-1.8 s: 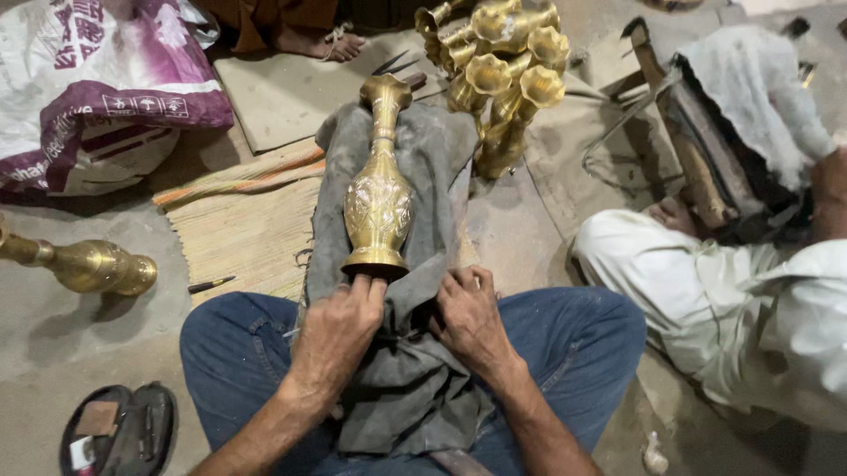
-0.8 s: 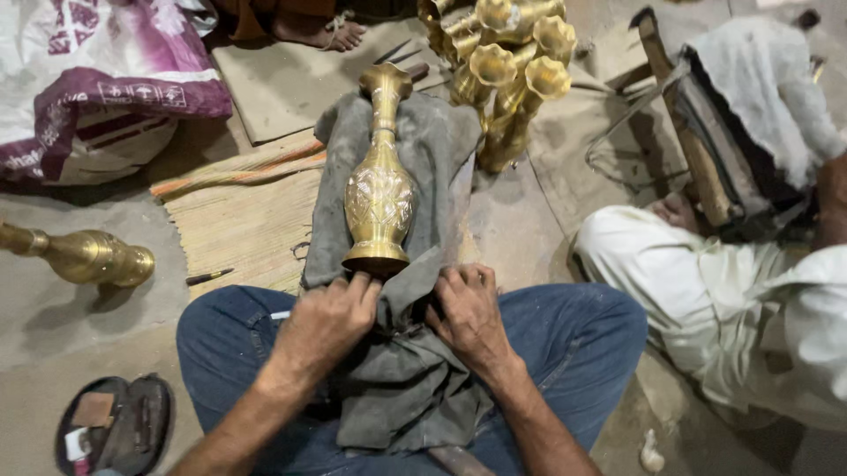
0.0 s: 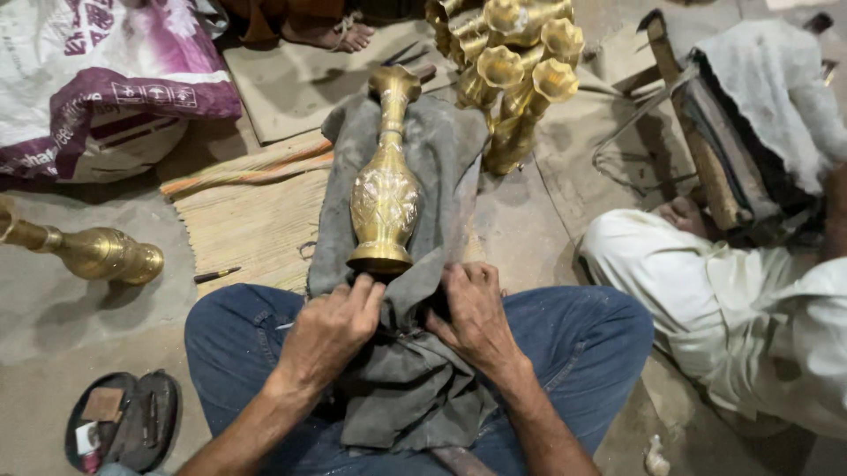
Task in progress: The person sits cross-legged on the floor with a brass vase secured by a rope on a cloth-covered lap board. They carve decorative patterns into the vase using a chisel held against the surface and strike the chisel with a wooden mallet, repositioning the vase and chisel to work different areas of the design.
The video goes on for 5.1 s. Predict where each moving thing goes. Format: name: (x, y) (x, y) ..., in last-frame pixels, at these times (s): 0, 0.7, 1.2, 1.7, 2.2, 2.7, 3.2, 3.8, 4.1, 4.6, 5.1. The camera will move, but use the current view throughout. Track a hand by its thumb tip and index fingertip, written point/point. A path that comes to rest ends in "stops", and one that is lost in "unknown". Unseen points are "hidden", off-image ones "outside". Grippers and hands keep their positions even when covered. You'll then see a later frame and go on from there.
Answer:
dark grey cloth: (418, 280) (418, 279) (418, 278) (417, 280) (415, 277) (421, 256) (428, 254) (427, 256) (426, 259) (421, 262) (421, 264)
left hand: (363, 302)/(368, 286) (357, 312)/(369, 281) (363, 308)/(379, 282) (363, 303)/(371, 280) (364, 305)/(375, 283) (344, 149)/(328, 124) (371, 126)/(348, 107) (371, 131)/(350, 101) stops
right hand: (426, 314)/(438, 274) (428, 314)/(433, 278) (427, 305)/(425, 277) (423, 319)/(431, 282) (428, 306)/(429, 286) (452, 191)/(468, 148) (448, 183)/(455, 142) (448, 180)/(463, 136) (447, 179)/(461, 134) (447, 169)/(459, 129) (449, 164)/(474, 123)

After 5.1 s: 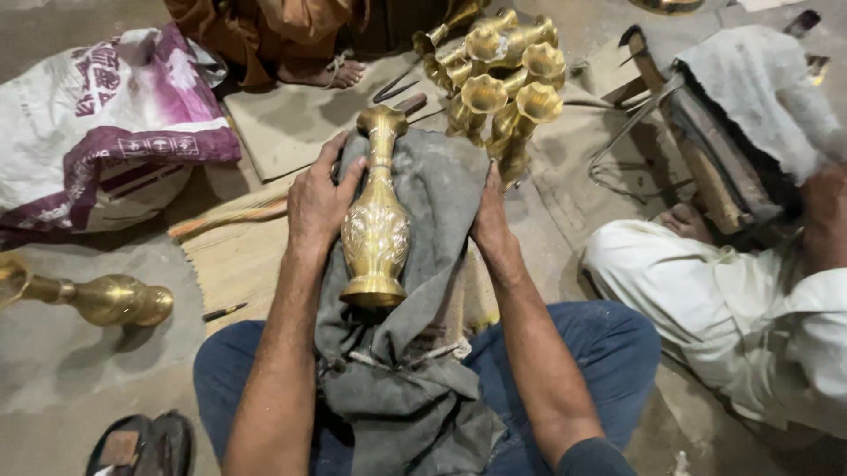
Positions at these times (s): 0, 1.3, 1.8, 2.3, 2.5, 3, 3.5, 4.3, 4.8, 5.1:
engraved brass vase: (376, 222) (378, 225) (371, 231) (354, 330) stops
dark grey cloth: (423, 288) (422, 291) (407, 303) (412, 296) (414, 294) (419, 308) (420, 307) (415, 320) stops
left hand: (362, 161)/(342, 131) (393, 154)/(392, 134) (390, 112)/(397, 92) (407, 158)/(407, 160) (411, 150)/(410, 155) (416, 162)/(414, 166) (417, 137)/(394, 115) (404, 171)/(378, 168) (387, 188)/(390, 173) (395, 186)/(393, 174)
right hand: (446, 187)/(467, 146) (443, 199)/(475, 146) (411, 214)/(396, 183) (441, 179)/(451, 153) (444, 179)/(449, 164) (451, 187)/(462, 173) (448, 190)/(454, 178) (441, 198)/(453, 170) (448, 186)/(445, 176) (439, 198)/(448, 174)

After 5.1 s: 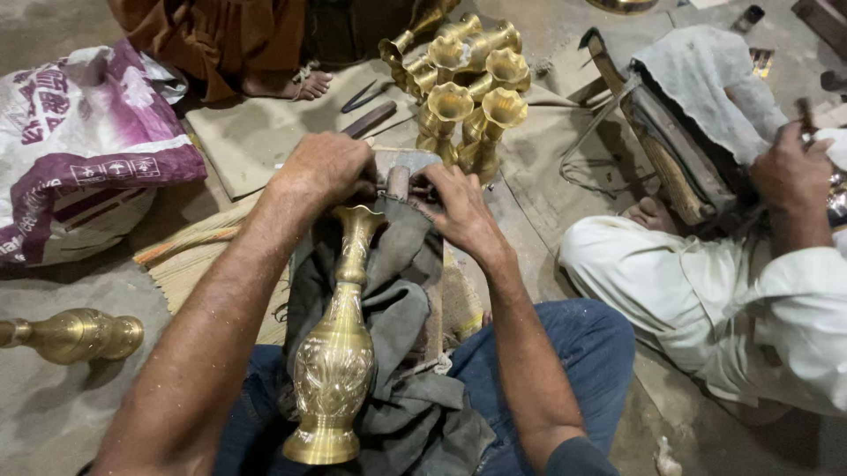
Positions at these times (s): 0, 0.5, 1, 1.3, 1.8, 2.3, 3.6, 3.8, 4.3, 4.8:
left hand: (369, 195)/(366, 184) (373, 188)/(378, 165) (378, 197)/(377, 182) (376, 199)/(379, 184) (374, 186)/(377, 163) (366, 194)/(365, 180) (364, 185)/(367, 171) (369, 198)/(375, 188) (365, 188)/(367, 172) (346, 186)/(338, 163)
right hand: (413, 206)/(421, 181) (414, 199)/(420, 182) (414, 198)/(420, 183) (414, 199)/(422, 183) (412, 200)/(417, 183) (411, 196)/(419, 178) (409, 196)/(417, 182) (408, 195)/(416, 180) (410, 195)/(417, 183) (403, 208)/(421, 200)

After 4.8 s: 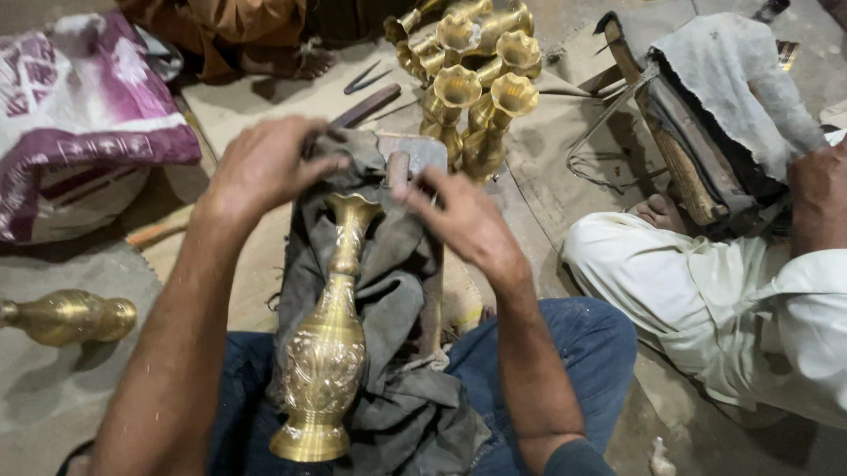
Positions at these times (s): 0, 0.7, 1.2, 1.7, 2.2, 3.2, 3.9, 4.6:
engraved brass vase: (328, 338) (328, 338) (339, 329) (364, 285) (359, 296) (369, 276) (369, 221) (374, 262)
dark grey cloth: (392, 317) (396, 254) (398, 304) stops
knotted rope: (429, 362) (429, 362) (429, 362) (429, 362) (429, 362) (429, 362) (429, 362) (336, 344)
left hand: (346, 173)/(338, 148) (356, 92)/(334, 75) (304, 358)/(276, 311) (381, 391)/(357, 330) (312, 387)/(299, 373) (328, 379)/(312, 339) (346, 325)/(343, 295) (342, 361)/(340, 330)
right hand: (405, 198)/(423, 189) (477, 57)/(489, 50) (376, 216)/(384, 182) (384, 161)/(392, 154) (365, 188)/(388, 143) (388, 237)/(410, 170) (391, 176)/(406, 110) (376, 395)/(362, 344)

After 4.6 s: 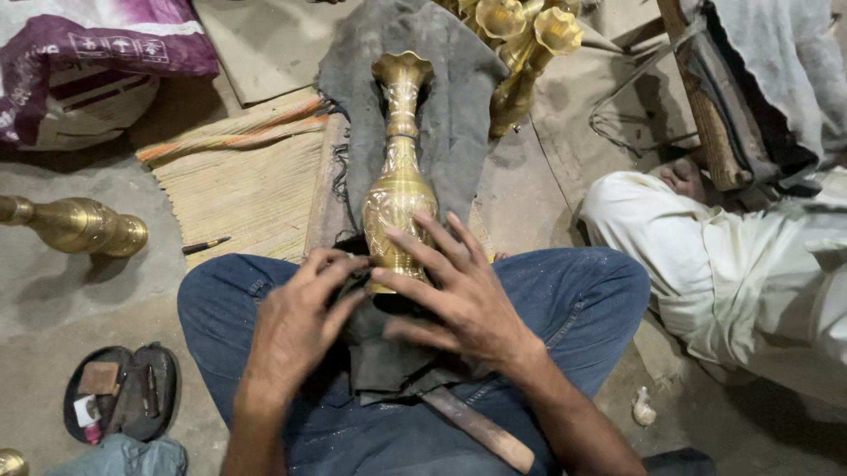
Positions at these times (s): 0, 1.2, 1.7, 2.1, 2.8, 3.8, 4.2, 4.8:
engraved brass vase: (400, 196) (403, 201) (401, 203) (392, 219) (383, 219) (384, 211) (385, 207) (393, 226)
metal chisel: hidden hidden hidden hidden (264, 320) (319, 269) (349, 272) (347, 277)
knotted rope: (360, 271) (361, 285) (400, 290) stops
left hand: (360, 292)/(360, 262) (347, 282)/(343, 270) (307, 330)/(292, 302) (296, 339)/(288, 317) (261, 306)/(231, 272) (337, 277)/(318, 240) (363, 274)/(348, 240) (358, 280)/(350, 246)
right hand: (395, 323)/(386, 272) (386, 320)/(387, 280) (430, 65)/(431, 67) (373, 84)/(406, 85) (368, 84)/(394, 84) (361, 75)/(391, 86) (330, 82)/(355, 76) (352, 89)/(364, 66)

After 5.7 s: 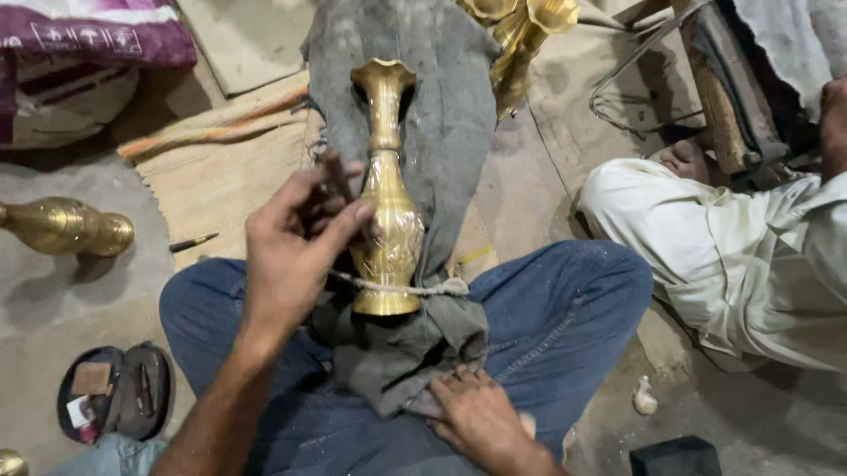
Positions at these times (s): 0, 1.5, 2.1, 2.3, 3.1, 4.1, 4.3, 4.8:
metal chisel: (337, 182) (421, 187) (422, 196) (421, 195) (419, 192) (159, 203) (111, 293) hidden
wooden mallet stick: (510, 418) (462, 132) (501, 110) (475, 139) (492, 115) (514, 146) (498, 271) (460, 391)
left hand: (363, 208)/(356, 168) (422, 223)/(420, 182) (417, 224)/(419, 183) (417, 229)/(418, 192) (415, 225)/(414, 183) (192, 198)/(176, 200) (118, 295)/(99, 298) (271, 328)/(264, 322)
right hand: (434, 431)/(437, 392) (466, 163)/(467, 112) (485, 159)/(491, 133) (501, 167)/(509, 142) (493, 154)/(512, 126) (515, 199)/(520, 153) (530, 302)/(501, 234) (484, 367)/(468, 360)

